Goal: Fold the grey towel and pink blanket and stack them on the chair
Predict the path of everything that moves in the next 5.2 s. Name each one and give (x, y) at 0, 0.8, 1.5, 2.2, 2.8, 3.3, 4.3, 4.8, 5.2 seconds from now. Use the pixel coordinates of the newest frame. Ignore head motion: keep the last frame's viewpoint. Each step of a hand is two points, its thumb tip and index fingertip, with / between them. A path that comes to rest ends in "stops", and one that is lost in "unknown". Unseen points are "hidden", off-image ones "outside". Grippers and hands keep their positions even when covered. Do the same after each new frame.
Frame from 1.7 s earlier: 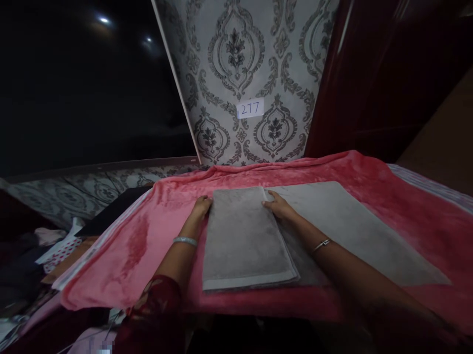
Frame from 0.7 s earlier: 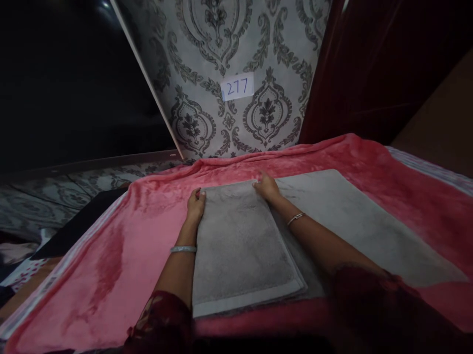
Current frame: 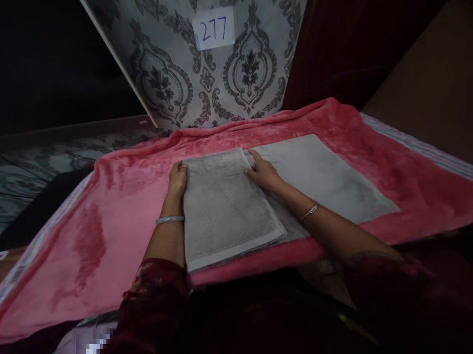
left hand: (186, 166)/(185, 162) (194, 164)/(189, 154) (223, 171)/(228, 164) (234, 164)/(240, 158) (238, 167)/(244, 158) (207, 166)/(215, 157) (208, 175)/(214, 167) (232, 165)/(239, 166) (232, 171)/(238, 167)
right hand: (246, 172)/(249, 151) (237, 198)/(226, 179) (220, 230)/(200, 214) (227, 208)/(213, 197) (256, 263)/(227, 258) (207, 240)/(185, 223) (213, 270)/(187, 252) (221, 211)/(207, 195) (248, 276)/(217, 260)

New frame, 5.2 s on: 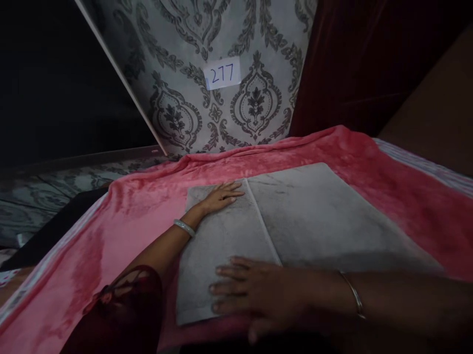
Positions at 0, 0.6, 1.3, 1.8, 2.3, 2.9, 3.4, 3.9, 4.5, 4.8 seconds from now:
grey towel: (285, 226) (285, 226) (271, 219) (259, 225) (241, 234) (245, 234) (240, 238) (236, 235) (236, 244) (236, 244)
left hand: (237, 199)/(244, 194) (252, 195)/(247, 180) (268, 226)/(265, 203) (273, 234)/(270, 212) (195, 186)/(212, 192) (206, 196)/(209, 175) (199, 203)/(201, 186) (197, 202)/(201, 185) (216, 204)/(220, 193) (216, 204)/(220, 193)
right hand: (245, 342)/(211, 313) (254, 298)/(234, 261) (373, 210)/(371, 202) unknown

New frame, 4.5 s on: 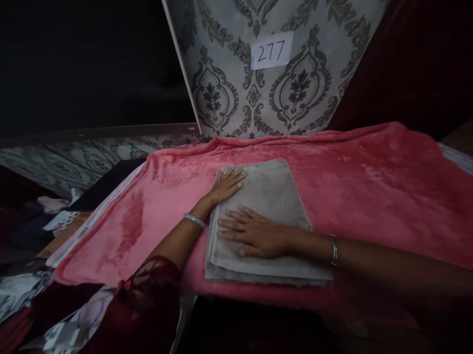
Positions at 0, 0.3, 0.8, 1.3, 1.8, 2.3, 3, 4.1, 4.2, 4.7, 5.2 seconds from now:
left hand: (241, 184)/(245, 175) (241, 184)/(245, 175) (268, 170)/(275, 166) (284, 177)/(289, 175) (281, 183)/(286, 174) (245, 276)/(258, 247) (241, 179)/(245, 170) (263, 177)/(269, 171) (263, 177)/(269, 170) (281, 169)/(288, 165) (284, 175)/(289, 177)
right hand: (236, 257)/(218, 236) (240, 309)/(210, 278) (274, 199)/(260, 193) (279, 257)/(257, 230) (305, 311)/(268, 273) (232, 194)/(225, 177) (221, 254)/(206, 229) (271, 280)/(246, 250) (282, 321)/(248, 277) (285, 215)/(271, 191) (280, 210)/(267, 190)

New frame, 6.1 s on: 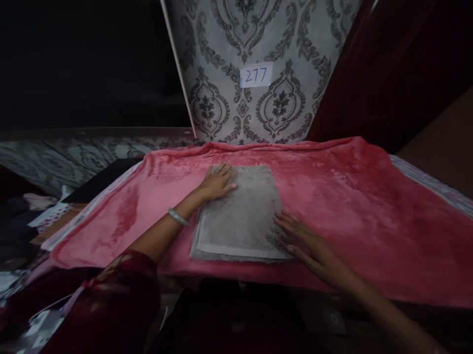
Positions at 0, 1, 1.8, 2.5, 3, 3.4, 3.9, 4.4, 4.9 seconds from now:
grey towel: (241, 212) (241, 212) (243, 211) (246, 197) (261, 229) (290, 192) (253, 212) stops
left hand: (236, 185)/(238, 170) (211, 193)/(210, 183) (208, 197)/(197, 183) (204, 196)/(199, 181) unknown
right hand: (285, 245)/(272, 219) (214, 264)/(201, 246) (205, 250)/(198, 232) (224, 219)/(208, 202) (309, 234)/(296, 237) (392, 132)/(376, 124) (290, 187)/(289, 182) (293, 183)/(297, 171) (235, 185)/(237, 177)

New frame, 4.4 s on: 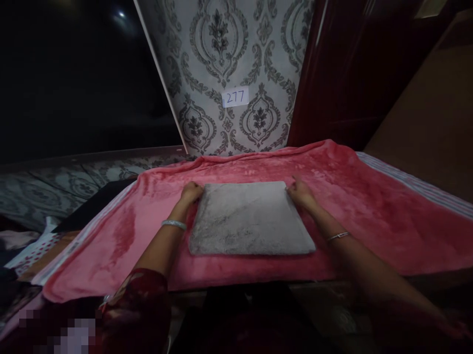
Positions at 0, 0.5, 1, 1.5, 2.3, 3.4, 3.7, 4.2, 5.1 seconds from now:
right hand: (281, 186)/(283, 176) (229, 194)/(230, 187) (271, 189)/(277, 182) (225, 230)/(226, 211) (281, 222)/(284, 204) (240, 194)/(243, 184) (266, 191)/(269, 182) (214, 212)/(215, 196) (259, 211)/(260, 198)

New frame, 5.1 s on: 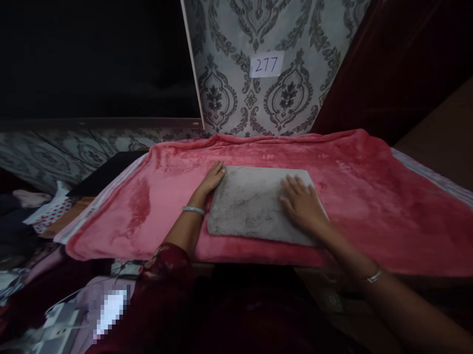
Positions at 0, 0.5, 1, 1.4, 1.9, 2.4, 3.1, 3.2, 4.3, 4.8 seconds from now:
grey towel: (265, 203) (265, 203) (265, 203) (265, 203) (265, 203) (265, 203) (271, 208) (271, 207) (291, 201) (265, 211)
left hand: (224, 172)/(225, 163) (231, 213)/(230, 197) (230, 212)/(229, 196) (230, 181)/(235, 174) (238, 179)/(235, 170) (219, 179)/(211, 166) (239, 239)/(238, 239) (240, 236)/(238, 237) (246, 199)/(239, 190) (229, 197)/(218, 190)
right hand: (280, 196)/(280, 183) (232, 230)/(232, 208) (324, 239)/(334, 214) (265, 197)/(261, 178) (271, 189)/(276, 174) (301, 183)/(305, 167) (263, 175)/(263, 172) (262, 176)/(264, 173) unknown

